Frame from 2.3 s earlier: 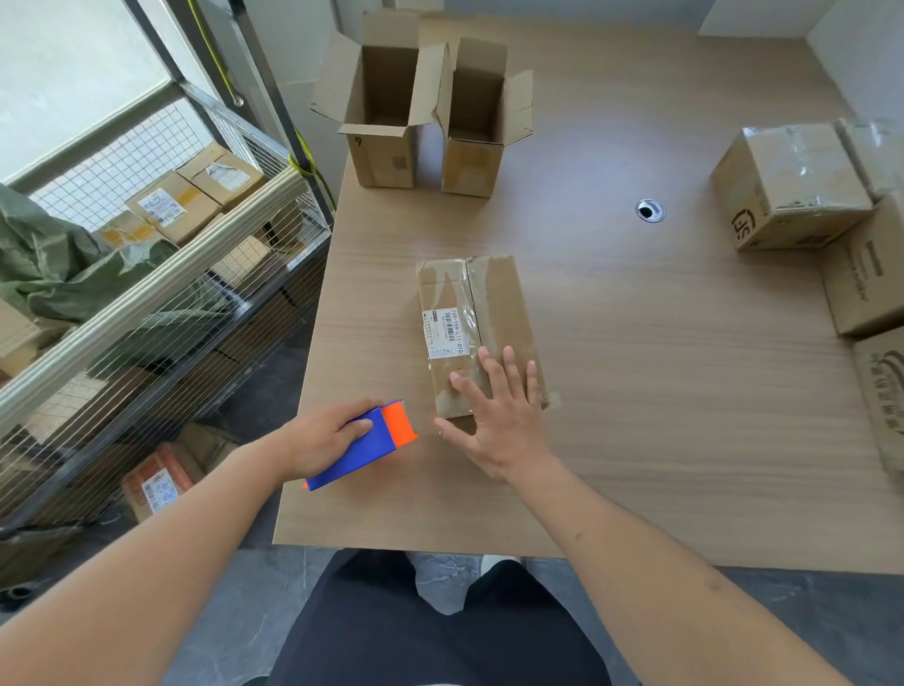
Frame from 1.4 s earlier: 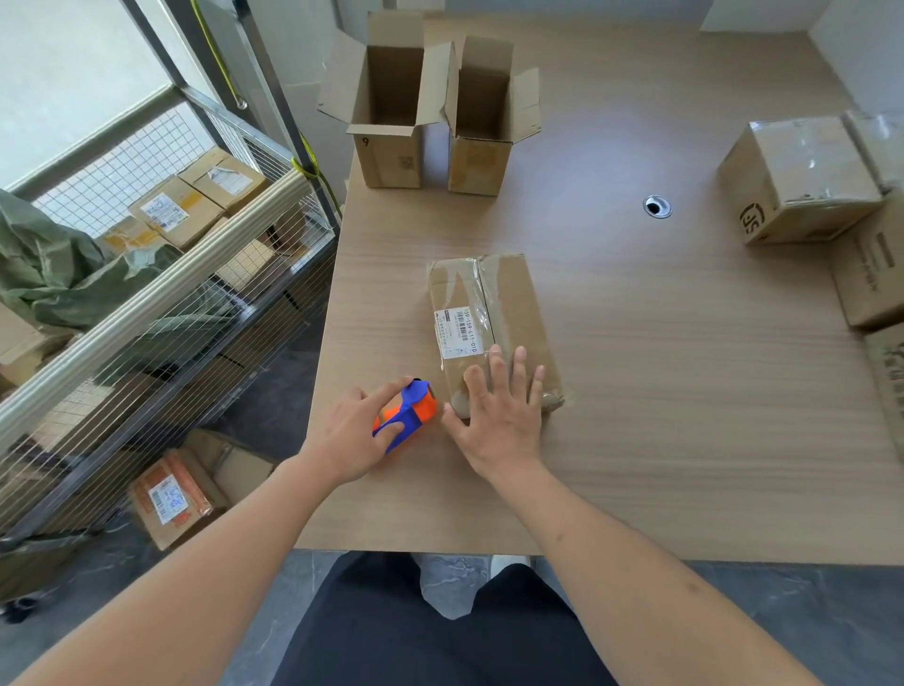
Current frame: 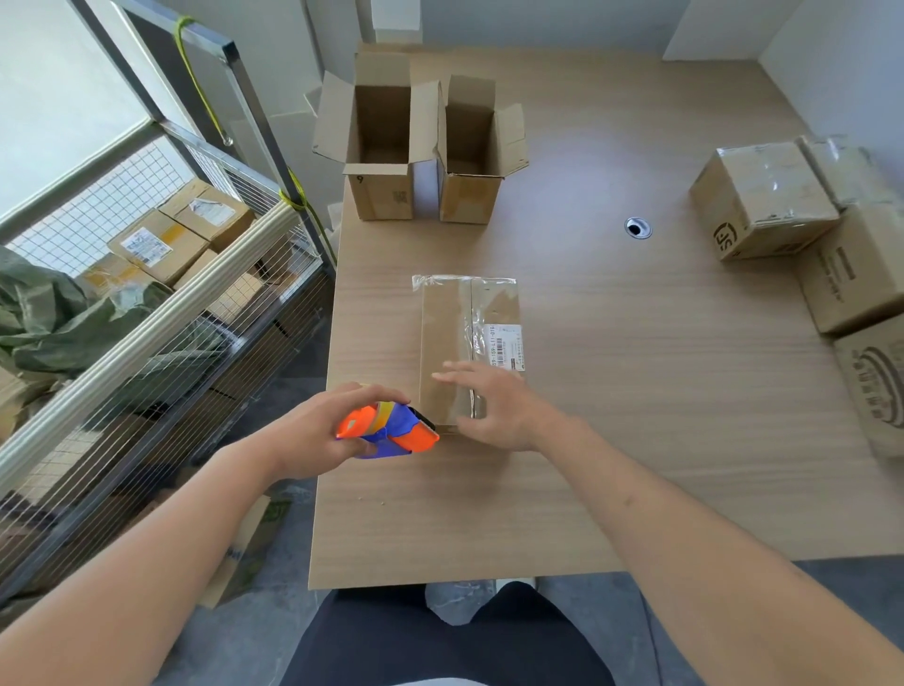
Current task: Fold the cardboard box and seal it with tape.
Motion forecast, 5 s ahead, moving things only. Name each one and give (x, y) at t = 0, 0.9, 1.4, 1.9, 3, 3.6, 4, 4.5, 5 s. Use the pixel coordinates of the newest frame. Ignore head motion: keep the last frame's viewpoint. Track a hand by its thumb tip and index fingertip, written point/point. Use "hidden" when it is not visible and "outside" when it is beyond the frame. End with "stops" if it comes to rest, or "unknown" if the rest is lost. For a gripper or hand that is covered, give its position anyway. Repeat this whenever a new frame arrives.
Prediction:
blue and orange tape dispenser: (387, 429) (386, 443) (389, 437) (385, 434) (348, 430) (360, 430) (350, 434) (365, 416) (383, 412)
left hand: (368, 448)/(406, 397) (381, 431)/(414, 399) (388, 417)/(420, 394) (382, 420)/(415, 393) (352, 410)/(383, 393) (364, 406)/(391, 384) (343, 414)/(372, 389) (363, 400)/(373, 369) (380, 416)/(381, 381)
right hand: (457, 421)/(436, 373) (523, 419)/(522, 420) (541, 421)/(538, 423) (541, 417)/(539, 419) (539, 425)/(538, 425) (469, 398)/(465, 359) (422, 418)/(423, 372) (413, 419)/(421, 373) (405, 416)/(425, 378)

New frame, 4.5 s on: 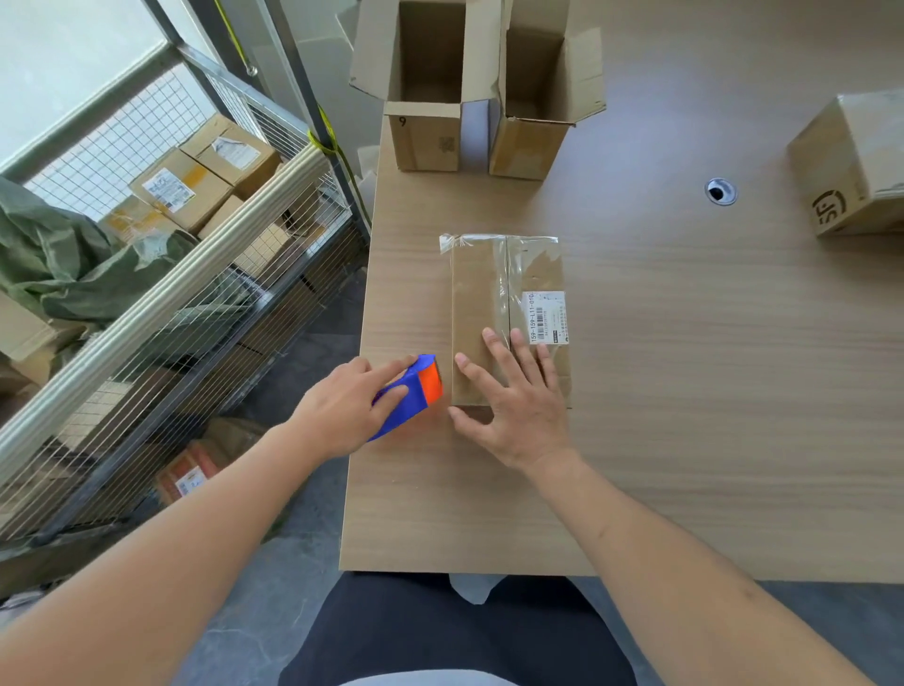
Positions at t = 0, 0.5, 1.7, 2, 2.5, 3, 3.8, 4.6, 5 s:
blue and orange tape dispenser: (401, 397) (421, 394) (413, 402) stops
cardboard box with white label on top: (508, 321) (508, 321) (530, 346) (530, 347) (529, 346) (536, 347) (561, 357) (576, 354) (576, 341)
left hand: (401, 382)/(412, 347) (419, 401)/(421, 362) (483, 456)/(501, 448) (476, 450)/(502, 437) (478, 450)/(510, 420) (489, 452)/(520, 423) (535, 414)/(563, 381) (554, 414)/(574, 370) (536, 431)/(563, 382)
right hand: (455, 406)/(465, 355) (444, 400)/(469, 359) (595, 454)/(586, 432) (610, 454)/(613, 428) (608, 457)/(607, 443) (624, 459)/(625, 450) (588, 438)/(622, 376) (665, 417)/(629, 353) (671, 381)/(625, 327)

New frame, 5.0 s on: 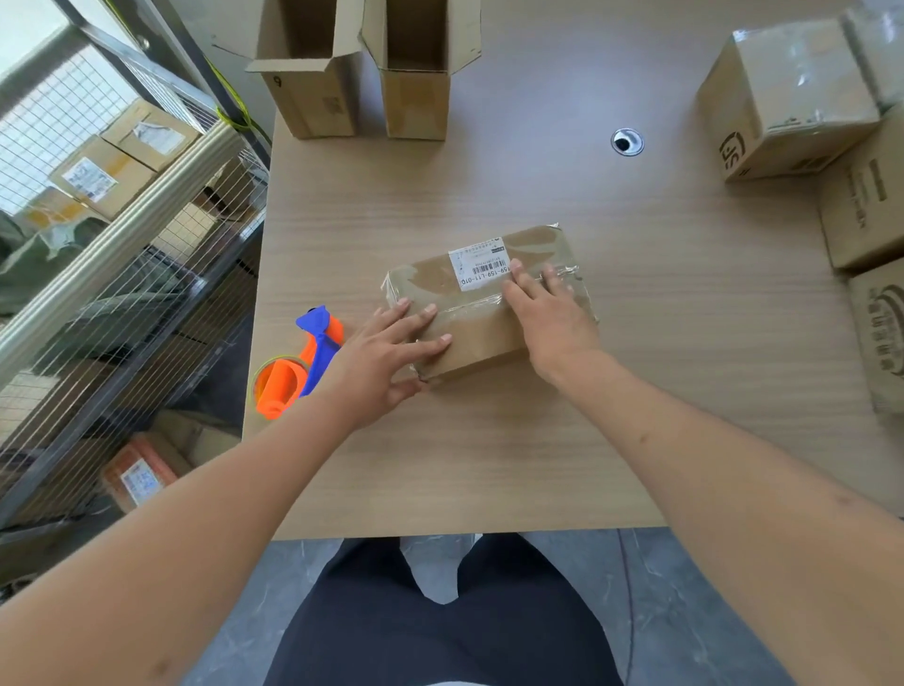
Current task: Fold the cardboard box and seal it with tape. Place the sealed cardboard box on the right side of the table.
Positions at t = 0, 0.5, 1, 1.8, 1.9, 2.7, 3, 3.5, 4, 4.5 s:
cardboard box with white label on top: (489, 303) (494, 299) (492, 300) (458, 300) (459, 296) (454, 292) (450, 295) (444, 300) (519, 254) (893, 345)
left hand: (423, 389)/(446, 338) (453, 413)/(460, 357) (449, 403)/(460, 358) (417, 373)/(436, 361) (422, 374)/(438, 362) (380, 388)/(403, 355) (345, 369)/(379, 318) (340, 327)/(351, 271) (380, 264)/(394, 186) (703, 320)/(711, 216)
right hand: (555, 330)/(508, 278) (460, 401)/(467, 307) (450, 408)/(462, 320) (463, 400)/(454, 334) (454, 403)/(453, 332) (424, 381)/(450, 325) (372, 360)/(446, 301) (373, 334)/(445, 276) (416, 297)/(516, 218) (798, 414)/outside

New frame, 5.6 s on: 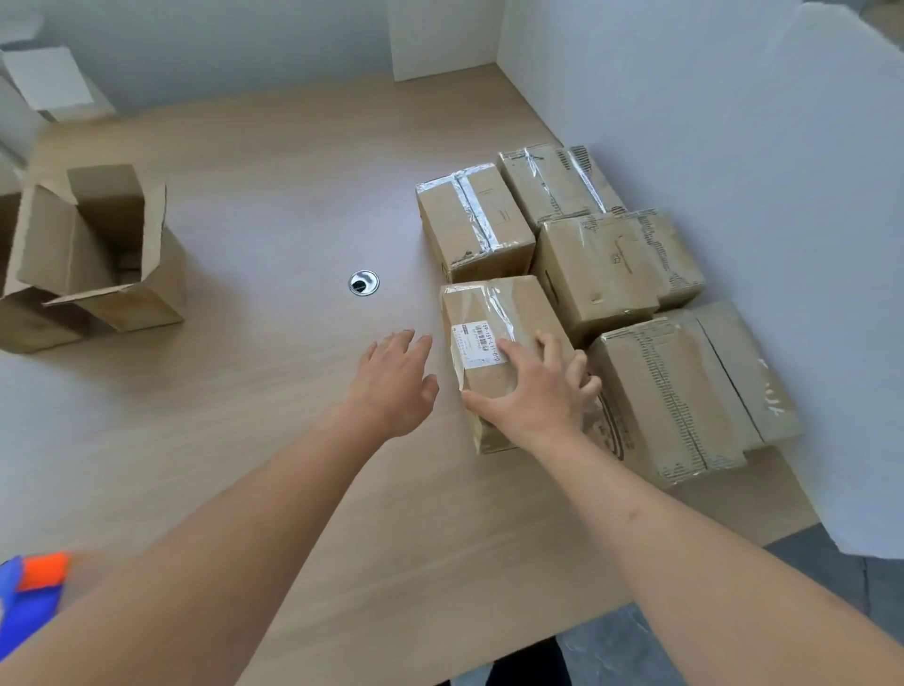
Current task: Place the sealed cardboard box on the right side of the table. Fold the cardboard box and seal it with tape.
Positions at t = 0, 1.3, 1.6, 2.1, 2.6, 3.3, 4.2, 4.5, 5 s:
cardboard box with white label on top: (514, 359) (512, 332) stops
small narrow cardboard box: (120, 255) (120, 255) (120, 255) (120, 255) (120, 255) (112, 353) (144, 543) (133, 553) (136, 568)
left hand: (431, 372)/(424, 332) (312, 333)/(278, 286) (80, 378)/(36, 316) outside outside outside (26, 616)/(29, 543) outside/(64, 583) (86, 607)/(4, 579)
right hand: (464, 391)/(503, 344) (354, 285)/(354, 252) (109, 330)/(149, 295) outside (55, 325)/(48, 277) (77, 427)/(75, 417) (169, 565)/(135, 536) (185, 549)/(138, 470) (83, 590)/(115, 571)

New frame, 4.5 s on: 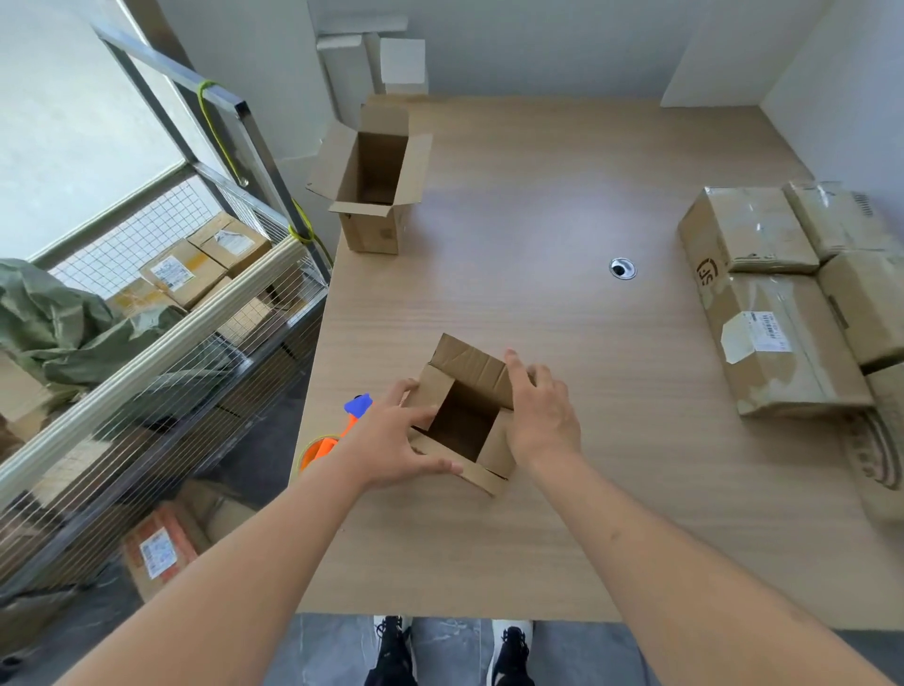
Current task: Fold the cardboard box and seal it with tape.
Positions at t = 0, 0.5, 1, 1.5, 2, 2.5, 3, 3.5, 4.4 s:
blue and orange tape dispenser: (333, 436) (333, 436) (351, 433) (351, 424) (418, 434) (423, 433) (428, 432) (433, 433) (437, 432)
small narrow cardboard box: (465, 417) (459, 430) (446, 425) (450, 426) (450, 446) (453, 446) stops
left hand: (463, 474)/(447, 415) (460, 438)/(404, 399) (371, 466)/(333, 421) (359, 452)/(311, 388) (386, 460)/(408, 362) (391, 453)/(425, 360) (395, 452)/(432, 367) (443, 451)/(446, 375) (439, 455)/(448, 368)
right hand: (530, 422)/(511, 351) (467, 423)/(485, 419) (468, 428)/(470, 418) (484, 432)/(470, 413) (486, 440)/(476, 416) (484, 434)/(448, 411) (473, 415)/(461, 405) (507, 419)/(507, 420) (530, 426)/(530, 428)

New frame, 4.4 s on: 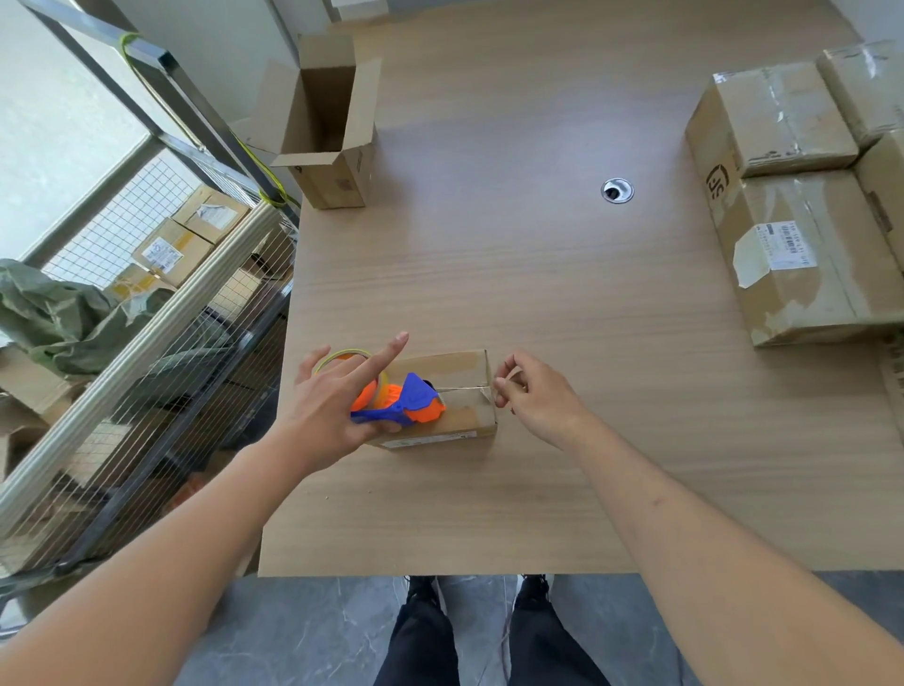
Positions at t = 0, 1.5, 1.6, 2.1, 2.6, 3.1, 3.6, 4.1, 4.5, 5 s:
blue and orange tape dispenser: (393, 397) (340, 416) (317, 416) (257, 429) (273, 452) (291, 450) (271, 447) (218, 466) (245, 509) (293, 544)
small narrow cardboard box: (438, 400) (425, 403) (424, 401) (417, 399) (440, 398) (440, 395) (437, 389) (395, 392) (404, 393) (404, 393)
left hand: (398, 421)/(394, 328) (372, 405)/(404, 359) (350, 403)/(382, 362) (296, 414)/(321, 381) (315, 434)/(336, 397) (335, 424)/(356, 394) (312, 418)/(333, 389) (262, 461)/(283, 389) (284, 492)/(305, 408) (326, 505)/(353, 449)
right hand: (501, 381)/(500, 383) (473, 356)/(460, 338) (474, 356)/(460, 339) (466, 356)/(461, 343) (375, 397)/(414, 344) (372, 402)/(408, 345) (376, 410)/(400, 348) (407, 449)/(356, 403) (355, 437)/(341, 436) (421, 449)/(410, 456)

